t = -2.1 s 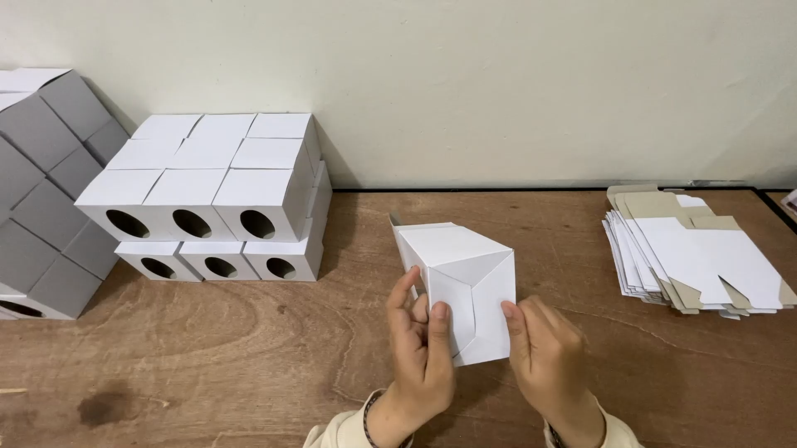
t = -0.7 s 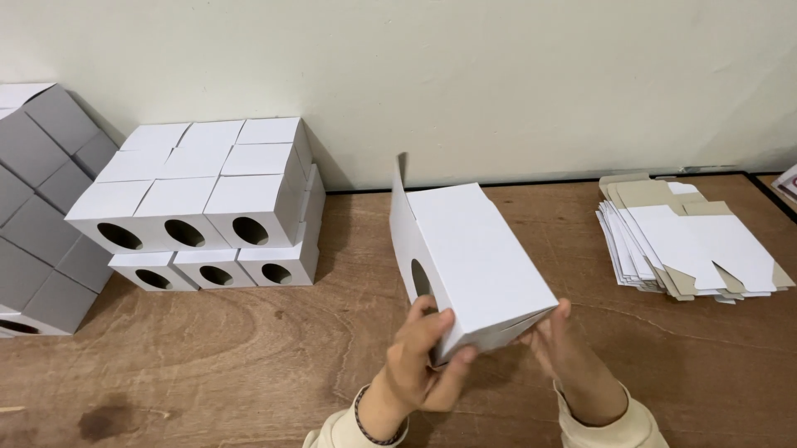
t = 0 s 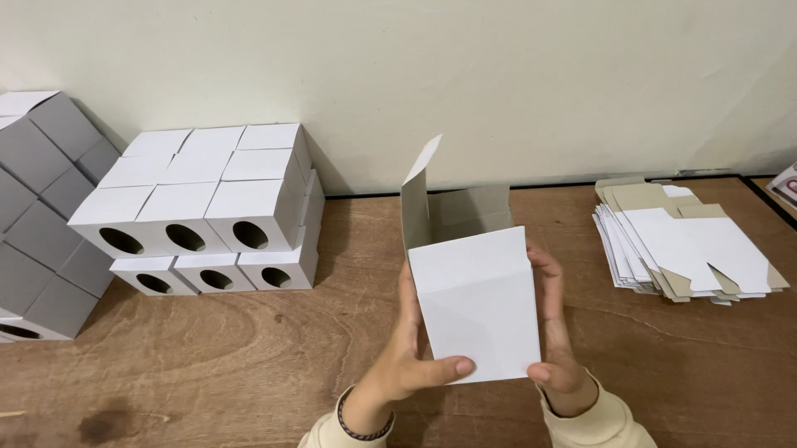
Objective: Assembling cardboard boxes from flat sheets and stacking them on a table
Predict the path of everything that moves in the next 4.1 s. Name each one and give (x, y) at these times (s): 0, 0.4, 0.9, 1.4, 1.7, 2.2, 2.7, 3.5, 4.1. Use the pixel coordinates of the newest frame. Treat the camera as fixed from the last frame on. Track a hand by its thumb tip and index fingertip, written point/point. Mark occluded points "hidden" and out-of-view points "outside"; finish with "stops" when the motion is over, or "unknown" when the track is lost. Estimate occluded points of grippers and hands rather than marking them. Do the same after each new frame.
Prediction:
white cardboard box with round window: (473, 289) (503, 307) (473, 289) (516, 348) (514, 353) (500, 379) (498, 378) (479, 396) (492, 396)
left hand: (469, 360)/(432, 248) (476, 392)/(428, 240) (466, 361)/(410, 267) (452, 403)/(453, 284) (440, 416)/(450, 335) (447, 442)/(436, 401) (449, 423)/(437, 396) (429, 385)/(446, 384) (422, 373)/(440, 380)
right hand: (531, 367)/(528, 255) (535, 367)/(550, 250) (489, 389)/(561, 262) (609, 445)/(594, 354) (597, 436)/(572, 372) (594, 444)/(568, 421) (592, 426)/(577, 427) (555, 439)/(597, 444) (601, 436)/(579, 422)

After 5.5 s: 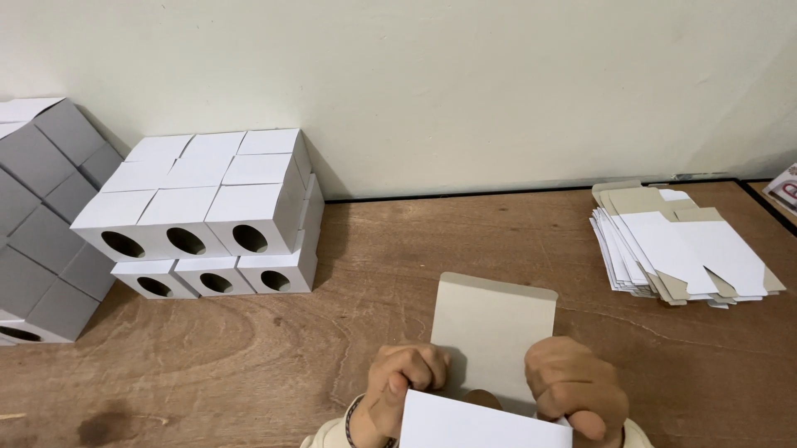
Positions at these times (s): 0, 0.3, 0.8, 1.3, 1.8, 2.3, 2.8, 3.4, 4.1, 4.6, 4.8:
white cardboard box with round window: (488, 398) (490, 396) (492, 393) (487, 389) (481, 383) (503, 383) (511, 373) (479, 310) (500, 305) (502, 365) (494, 368)
left hand: (399, 376)/(415, 393) (405, 370)/(423, 390) (427, 381)/(438, 387) (420, 387)/(433, 389) (403, 420)/(420, 404) (464, 443)/(479, 415) (507, 438)/(485, 402) (519, 384)/(489, 340) (493, 376)/(434, 278) (463, 443)/(469, 322) (466, 440)/(473, 327)
right hand: (592, 422)/(556, 420) (598, 434)/(562, 426) (612, 411)/(577, 418) (597, 405)/(572, 414) (532, 342)/(520, 270) (519, 319)/(531, 337) (541, 311)/(531, 320) (536, 316)/(529, 297) (579, 313)/(569, 316) (576, 364)/(578, 373) outside/(540, 373)

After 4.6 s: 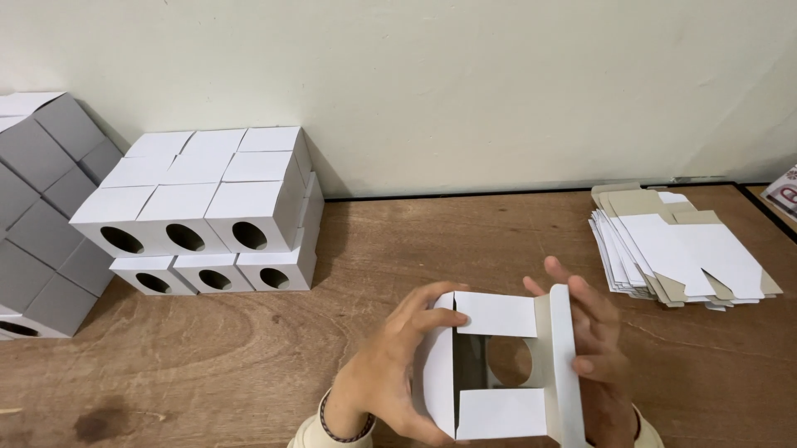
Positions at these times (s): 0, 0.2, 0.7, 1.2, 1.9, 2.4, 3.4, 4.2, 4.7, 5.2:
white cardboard box with round window: (498, 363) (490, 367) (486, 370) (488, 369) (467, 321) (462, 304) (485, 364) (482, 357) (473, 351) (469, 319)
left hand: (459, 441)/(466, 320) (462, 438)/(469, 325) (475, 439)/(475, 331) (481, 440)/(478, 330) (460, 380)/(439, 309) (486, 383)/(420, 305) (480, 394)/(470, 371) (476, 405)/(470, 385) (440, 401)/(452, 393) (486, 410)/(479, 307)
right hand: (572, 363)/(574, 372) outside/(536, 372) outside/(488, 368) (490, 447)/(485, 361) (479, 378)/(482, 322) (462, 371)/(480, 323) (516, 393)/(502, 364) (506, 403)/(508, 387) (502, 421)/(491, 405) (464, 389)/(474, 329)

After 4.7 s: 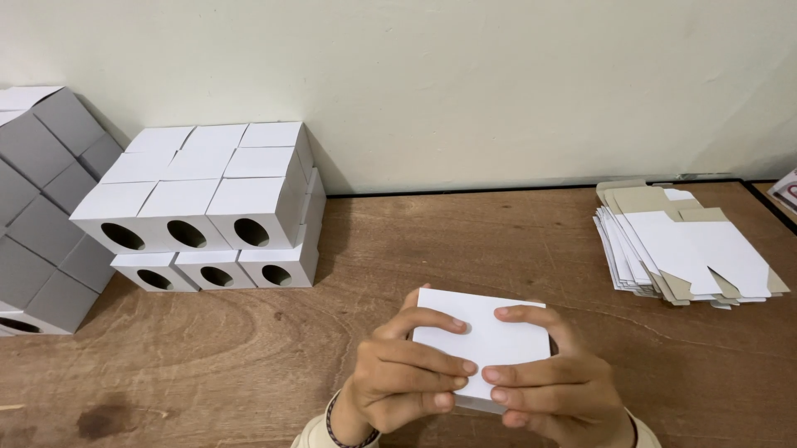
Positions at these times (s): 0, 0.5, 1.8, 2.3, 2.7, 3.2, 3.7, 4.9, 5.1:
white cardboard box with round window: (482, 348) (477, 316) (500, 362) (489, 336) (485, 337) (490, 344) (472, 345) (445, 366) (448, 384)
left hand: (449, 399)/(460, 391) (495, 408)/(488, 304) (459, 347)/(467, 340) (477, 377)/(480, 367) (475, 387)/(476, 377) (474, 387)/(474, 374) (448, 391)/(454, 377) (397, 412)/(406, 396) (389, 369)/(404, 367)
right hand: (512, 420)/(500, 403) (472, 387)/(481, 327) (521, 384)/(514, 363) (492, 373)/(481, 367) (490, 385)/(486, 371) (490, 388)/(491, 377) (495, 395)/(486, 370) (506, 425)/(496, 404) (530, 446)/(498, 409)

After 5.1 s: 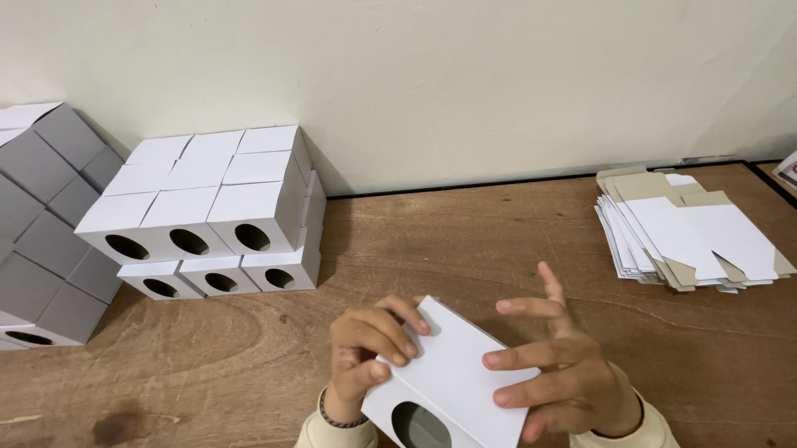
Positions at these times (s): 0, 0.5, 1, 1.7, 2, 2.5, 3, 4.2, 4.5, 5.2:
white cardboard box with round window: (446, 380) (478, 353) (471, 359) (462, 384) (458, 389) (451, 385) (444, 383) (473, 323) (472, 336) (405, 354)
left hand: (387, 368)/(402, 365) (447, 341)/(451, 303) (464, 398)/(460, 375) (425, 395)/(436, 368) (424, 397)/(440, 373) (409, 393)/(425, 373) (378, 399)/(397, 376) (457, 385)/(464, 311) (463, 390)/(463, 347) (319, 349)/(360, 323)
right hand: (529, 437)/(496, 403) (509, 377)/(497, 359) (487, 403)/(474, 378) (516, 443)/(501, 426) (507, 440)/(496, 435) (506, 435)/(490, 414) (506, 427)/(484, 407) (474, 387)/(480, 355) (500, 389)/(482, 369) (508, 374)/(468, 307)

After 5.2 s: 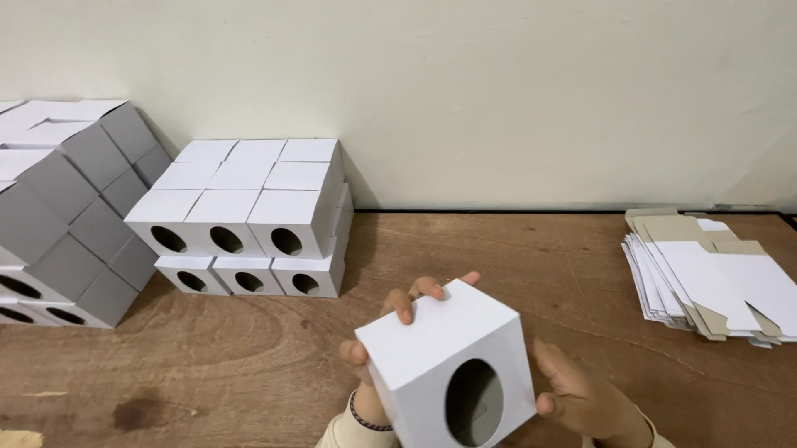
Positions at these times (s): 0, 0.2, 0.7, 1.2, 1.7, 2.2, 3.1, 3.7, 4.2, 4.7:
white cardboard box with round window: (448, 367) (469, 354) (326, 234) (162, 143) (182, 135) (182, 123) hidden hidden hidden hidden
flat white cardboard box blank: (731, 280) (731, 280) (731, 280) (731, 280) (731, 280) (731, 280) (731, 280) (749, 264) (740, 273) (768, 274)
left hand: (364, 352)/(406, 331) (391, 331)/(426, 265) (304, 307)/(288, 278) (163, 190)/(164, 183) (169, 168)/(168, 156) (159, 168)/(148, 153) (595, 236)/(600, 223) (732, 305)/(695, 265) (698, 287)/(655, 257) (685, 283)/(670, 241)
right hand: (541, 401)/(499, 331) (544, 366)/(514, 316) (377, 248)/(387, 221) (228, 180)/(224, 137) (240, 163)/(219, 147) (234, 153)/(240, 129) (640, 262)/(639, 242) (782, 328)/(784, 317) (746, 321)/(779, 310) outside

